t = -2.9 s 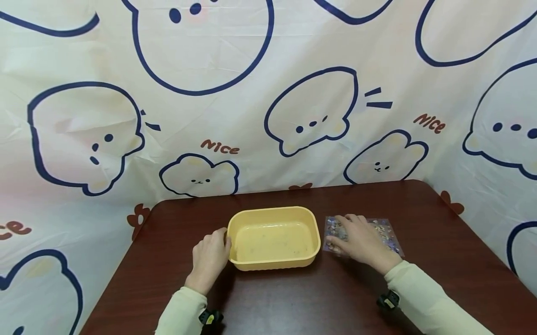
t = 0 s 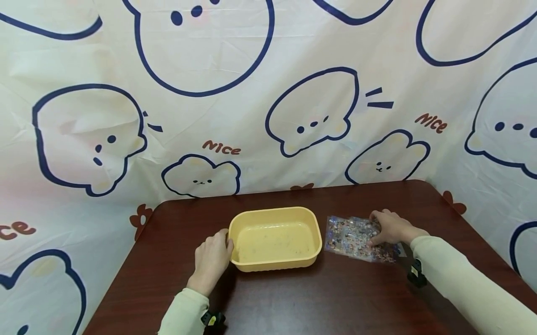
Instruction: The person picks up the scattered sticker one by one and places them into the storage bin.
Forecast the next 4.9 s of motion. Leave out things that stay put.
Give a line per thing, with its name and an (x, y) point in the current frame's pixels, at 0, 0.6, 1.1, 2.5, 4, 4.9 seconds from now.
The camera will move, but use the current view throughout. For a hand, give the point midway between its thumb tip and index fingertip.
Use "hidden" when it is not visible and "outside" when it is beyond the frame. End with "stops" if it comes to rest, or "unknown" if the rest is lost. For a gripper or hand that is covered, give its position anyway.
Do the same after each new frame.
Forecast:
clear cartoon sticker sheet: (368, 238) (370, 232) (368, 229) (363, 224) (350, 211) (332, 215)
right hand: (363, 233) (365, 223) (364, 222) (373, 220) (364, 210) (343, 216)

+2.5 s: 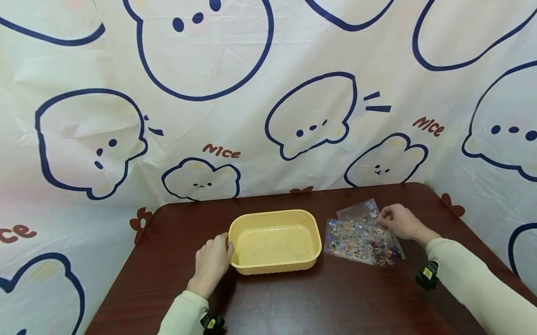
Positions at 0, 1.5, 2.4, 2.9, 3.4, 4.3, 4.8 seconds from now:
clear cartoon sticker sheet: (362, 226) (349, 213) (331, 217) (318, 222) (306, 226) (296, 234) (289, 238)
right hand: (372, 222) (363, 212) (342, 218) (330, 222) (318, 224) (303, 228) (297, 236)

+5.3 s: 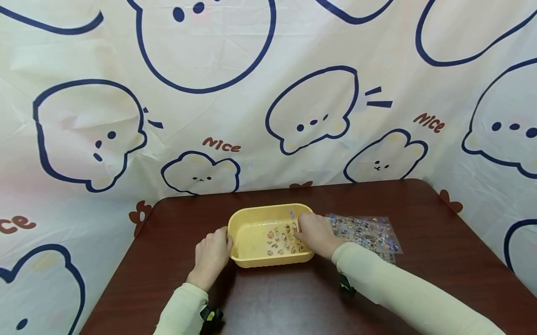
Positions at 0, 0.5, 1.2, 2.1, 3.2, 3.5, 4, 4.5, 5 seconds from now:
right hand: (293, 234) (292, 236) (288, 236) (293, 222) (315, 219) (321, 219) (331, 220) (340, 222) (347, 224)

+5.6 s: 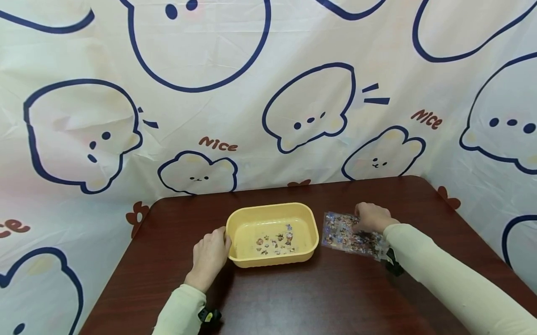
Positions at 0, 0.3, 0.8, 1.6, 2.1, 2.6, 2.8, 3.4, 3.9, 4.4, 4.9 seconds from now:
clear cartoon sticker sheet: (361, 235) (361, 235) (361, 235) (360, 231) (362, 231) (361, 229) (360, 229) (359, 228) (357, 225) (356, 223) (354, 217)
right hand: (348, 224) (350, 225) (352, 225) (352, 225) (353, 224) (357, 219) (359, 218) (361, 215) (360, 215) (362, 211) (364, 206)

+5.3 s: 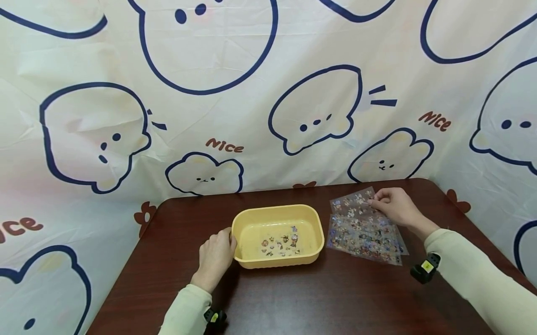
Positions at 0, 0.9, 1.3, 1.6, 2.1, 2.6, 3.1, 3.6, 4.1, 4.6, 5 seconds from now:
clear cartoon sticker sheet: (356, 214) (338, 215) (332, 218) (326, 220) (317, 223) (312, 224) (306, 226) (300, 231) (296, 234) (292, 236) (289, 238)
right hand: (366, 204) (349, 206) (341, 209) (337, 210) (328, 212) (320, 214) (312, 217) (303, 220) (298, 224) (294, 222) (293, 224)

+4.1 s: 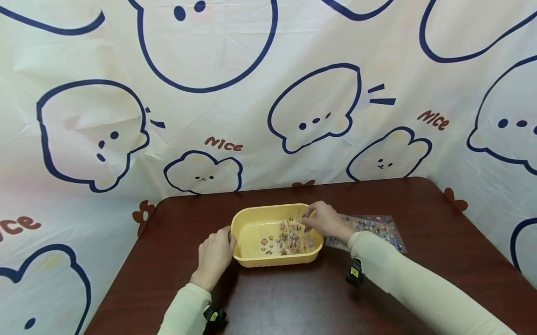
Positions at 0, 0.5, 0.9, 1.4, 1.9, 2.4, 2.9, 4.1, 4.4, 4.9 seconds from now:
clear cartoon sticker sheet: (295, 233) (291, 235) (288, 236) (283, 239) stops
right hand: (297, 222) (293, 221) (292, 222) (292, 227) (295, 222) (299, 218) (308, 214) (329, 215) (334, 215) (340, 218)

